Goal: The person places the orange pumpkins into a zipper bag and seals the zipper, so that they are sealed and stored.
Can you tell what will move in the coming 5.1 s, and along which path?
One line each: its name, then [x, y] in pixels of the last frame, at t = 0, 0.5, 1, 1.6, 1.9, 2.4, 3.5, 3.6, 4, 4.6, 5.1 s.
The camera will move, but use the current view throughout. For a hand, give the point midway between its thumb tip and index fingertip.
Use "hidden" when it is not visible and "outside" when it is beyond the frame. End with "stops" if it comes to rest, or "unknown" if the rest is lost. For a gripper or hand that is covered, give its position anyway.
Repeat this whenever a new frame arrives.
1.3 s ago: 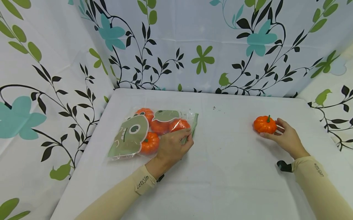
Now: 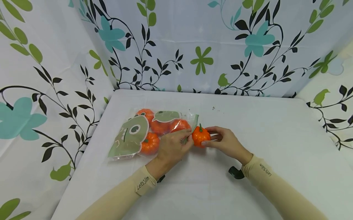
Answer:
small orange pumpkin: [201, 137] [194, 135] [183, 129] [175, 132] [169, 134] [163, 136] [171, 138] stops
left hand: [189, 134] [189, 134] [190, 134] [190, 135] [190, 136] [191, 135] [197, 146] [197, 148] [198, 151] [195, 162] [192, 163]
right hand: [201, 136] [190, 136] [185, 137] [185, 138] [184, 139] [187, 144] [205, 135] [207, 135] [209, 135] [203, 147] [196, 159]

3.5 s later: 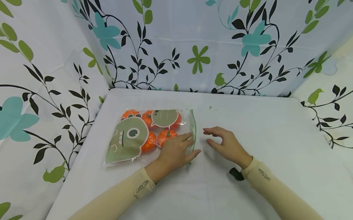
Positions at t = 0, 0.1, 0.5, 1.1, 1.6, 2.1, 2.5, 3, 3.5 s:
left hand: [194, 146] [194, 148] [195, 151] [192, 162] [189, 163] [189, 159] [189, 158] [190, 159] [192, 161]
right hand: [202, 135] [204, 134] [206, 135] [200, 147] [193, 159] [190, 157] [189, 153] [191, 140] [190, 125]

